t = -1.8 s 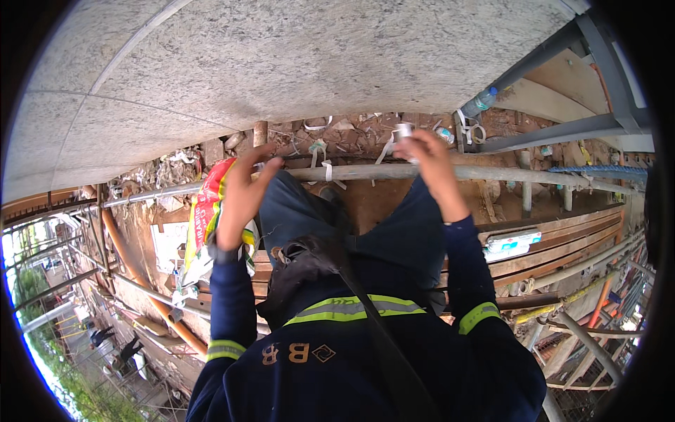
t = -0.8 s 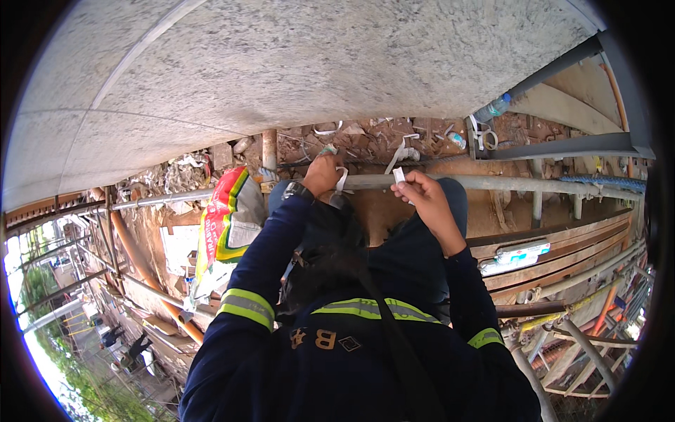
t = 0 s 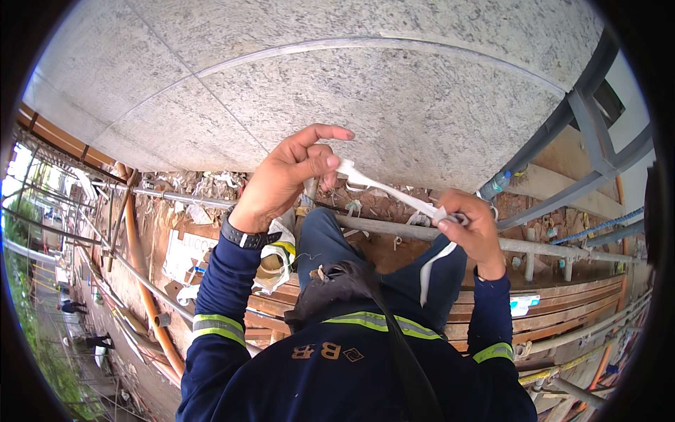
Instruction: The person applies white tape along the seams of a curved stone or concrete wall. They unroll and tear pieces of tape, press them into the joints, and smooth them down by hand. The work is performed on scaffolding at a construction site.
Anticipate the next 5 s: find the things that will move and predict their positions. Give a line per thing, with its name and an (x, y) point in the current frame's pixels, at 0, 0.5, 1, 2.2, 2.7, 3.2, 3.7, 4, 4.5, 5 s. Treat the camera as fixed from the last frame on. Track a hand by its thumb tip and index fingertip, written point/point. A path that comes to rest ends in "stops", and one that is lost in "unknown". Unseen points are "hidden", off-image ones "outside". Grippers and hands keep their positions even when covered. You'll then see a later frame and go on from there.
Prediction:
short white tape piece: (440, 215) (452, 204) (457, 203) (345, 189) (421, 184) (419, 182) (437, 164) (435, 175) (394, 192) (389, 185)
long white tape strip: (406, 198) (376, 193) (348, 175) (315, 188) (368, 180) (396, 198) (389, 190) (375, 195) (364, 207) (365, 217)
left hand: (334, 155)/(345, 134) (310, 177)/(312, 168) (260, 144)/(260, 142) (299, 123)/(300, 116) (213, 98)/(218, 95) (379, 205)/(383, 186) (345, 197)/(344, 191) (350, 199)/(354, 194) (344, 196)/(348, 193) (356, 183)/(358, 170)
right hand: (439, 225)/(439, 220) (453, 214)/(447, 214) (456, 211)/(450, 216) (326, 197)/(326, 194) (417, 198)/(407, 195) (423, 193)/(409, 189) (437, 174)/(428, 173) (422, 192)/(425, 185) (378, 209)/(383, 195) (374, 204)/(382, 191)

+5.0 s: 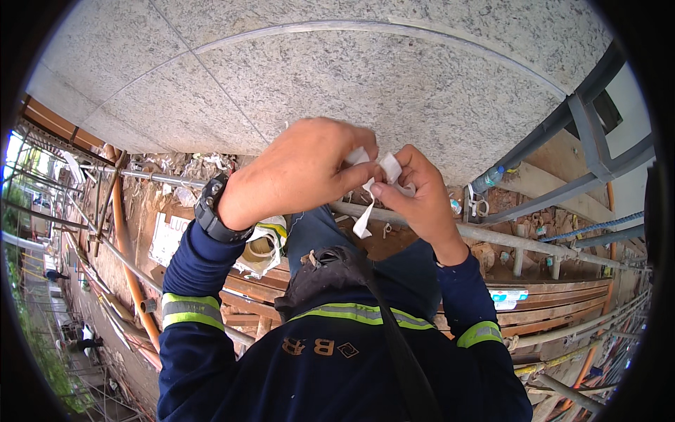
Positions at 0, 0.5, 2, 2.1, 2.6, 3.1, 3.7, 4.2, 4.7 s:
short white tape piece: (391, 168) (405, 149) (402, 154) (398, 157) (390, 159) (396, 162) (398, 162) (391, 165) (404, 160)
left hand: (359, 163)/(361, 150) (365, 171)/(373, 164) (369, 178)/(372, 179) (367, 178)/(371, 180) (366, 189)/(364, 186) (368, 183)/(370, 185) (371, 184)/(372, 185) (373, 190)/(372, 186) (368, 176)/(373, 167)
right hand: (375, 186)/(383, 174) (387, 166)/(396, 157) (382, 172)/(393, 160) (381, 176)/(392, 162) (383, 181)/(390, 165) (382, 183)/(389, 170) (384, 185)/(389, 166) (381, 191)/(386, 172) (384, 180)/(397, 166)

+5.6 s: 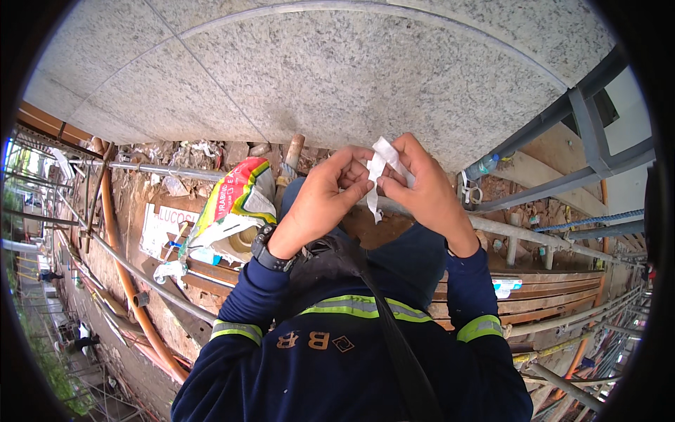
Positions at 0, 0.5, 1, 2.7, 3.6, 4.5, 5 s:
short white tape piece: (388, 153) (395, 155) (394, 175) (434, 211) (430, 205) hidden hidden
long white tape strip: (373, 188) (368, 184) (351, 162) (415, 195) (408, 188) (369, 204) (378, 164)
small crumpled white tape scrap: hidden hidden hidden (337, 209) (357, 174) hidden hidden
left hand: (370, 183)/(372, 159) (363, 176)/(365, 149) (308, 133)/(311, 114) (336, 191)/(333, 190) (350, 167)/(351, 168) (366, 180)/(361, 164) (321, 179)/(321, 164)
right hand: (381, 177)/(389, 154) (382, 170)/(394, 155) (380, 197)/(387, 180) (424, 211)/(434, 205) (420, 208)/(430, 201) (392, 148)/(384, 126) (420, 147)/(431, 128)

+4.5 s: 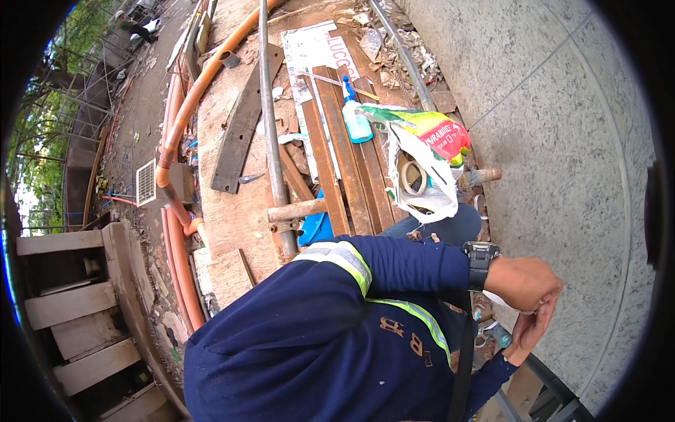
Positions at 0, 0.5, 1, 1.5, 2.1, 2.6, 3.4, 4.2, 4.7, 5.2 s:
short white tape piece: hidden hidden (567, 357) (614, 299) (607, 298) (588, 342) (576, 359) (579, 348) (577, 352) (572, 345)
long white tape strip: (502, 302) (543, 309) (575, 267) (616, 177) (587, 255) (549, 317) (573, 326) (572, 329) (571, 329) (537, 311)
left hand: (533, 308)/(542, 299) (535, 279)/(544, 273) (567, 150)/(565, 146) (575, 53)/(567, 48) (611, 223)/(616, 216) (576, 314)/(576, 312) (578, 325)/(571, 326) (575, 325)/(569, 330) (571, 321)/(568, 324) (571, 330)/(565, 328)
right hand: (545, 305)/(553, 284) (552, 330)/(561, 329) (559, 351)/(564, 357) (609, 292)/(609, 300) (597, 298)/(601, 301) (575, 344)/(582, 341) (571, 351)/(573, 352) (575, 344)/(575, 346) (574, 347)/(573, 350) (568, 341)/(570, 341)

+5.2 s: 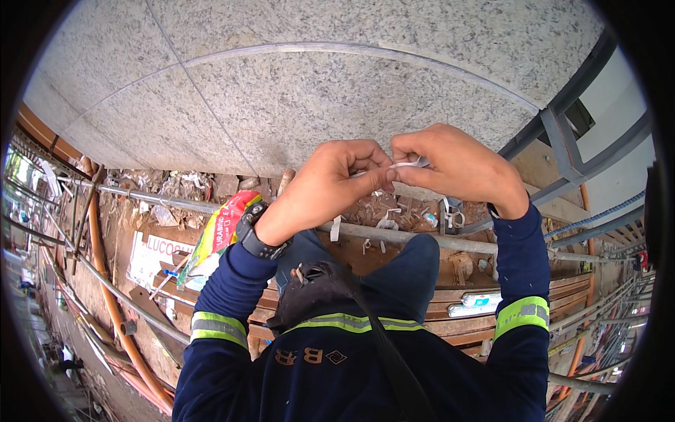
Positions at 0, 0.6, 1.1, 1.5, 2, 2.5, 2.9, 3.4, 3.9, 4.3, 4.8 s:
short white tape piece: (416, 164) (433, 161) (432, 166) (429, 166) (444, 144) (462, 117) (433, 106) (435, 132) (436, 156) (433, 154) (475, 91)
long white tape strip: (336, 226) (368, 172) (372, 175) (380, 221) (387, 217) (373, 184) (386, 153) (389, 164) (391, 175) (378, 177) (317, 97)
left hand: (386, 172)/(387, 177) (379, 172)/(374, 170) (391, 183)/(388, 177) (398, 184)/(395, 167) (400, 167)/(400, 162) (386, 144)/(403, 146) (385, 165)/(396, 132) (380, 177)/(378, 110) (383, 188)/(386, 111) (385, 186)/(380, 108) (221, 136)/(221, 140)
right hand: (402, 175)/(412, 165) (411, 170)/(413, 164) (415, 175)/(416, 169) (415, 174)/(415, 168) (420, 162)/(421, 155) (447, 132)/(447, 90) (421, 129)/(425, 80) (421, 130)/(421, 127) (405, 174)/(398, 139) (399, 161)/(402, 159) (450, 73)/(449, 76)

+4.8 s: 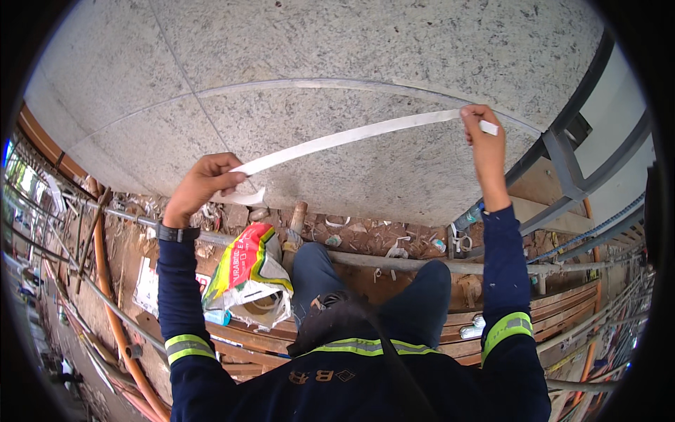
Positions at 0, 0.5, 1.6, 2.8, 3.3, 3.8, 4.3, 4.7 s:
short white tape piece: (488, 128) (439, 104) (446, 91) (455, 92) (444, 98) (447, 136) (499, 136) (506, 150)
long white tape strip: (343, 137) (310, 82) (375, 83) (336, 84) (244, 141) (309, 125) (398, 180) (423, 223)
small white tape end piece: hidden hidden hidden (429, 80) (416, 84) (415, 114) (442, 154) (462, 174)
left hand: (245, 173)/(244, 176) (196, 95)/(194, 100) (206, 82)/(202, 86) (204, 85)/(201, 89) (208, 87)/(206, 86) (300, 37)/(289, 37) (421, 139)/(421, 142) (447, 165)/(455, 176)
right hand: (465, 110)/(464, 113) (423, 89)/(426, 91) (424, 82)/(433, 86) (435, 83)/(443, 88) (427, 89)/(433, 94) (421, 121)/(421, 124) (457, 146)/(472, 134) (473, 172)/(494, 154)

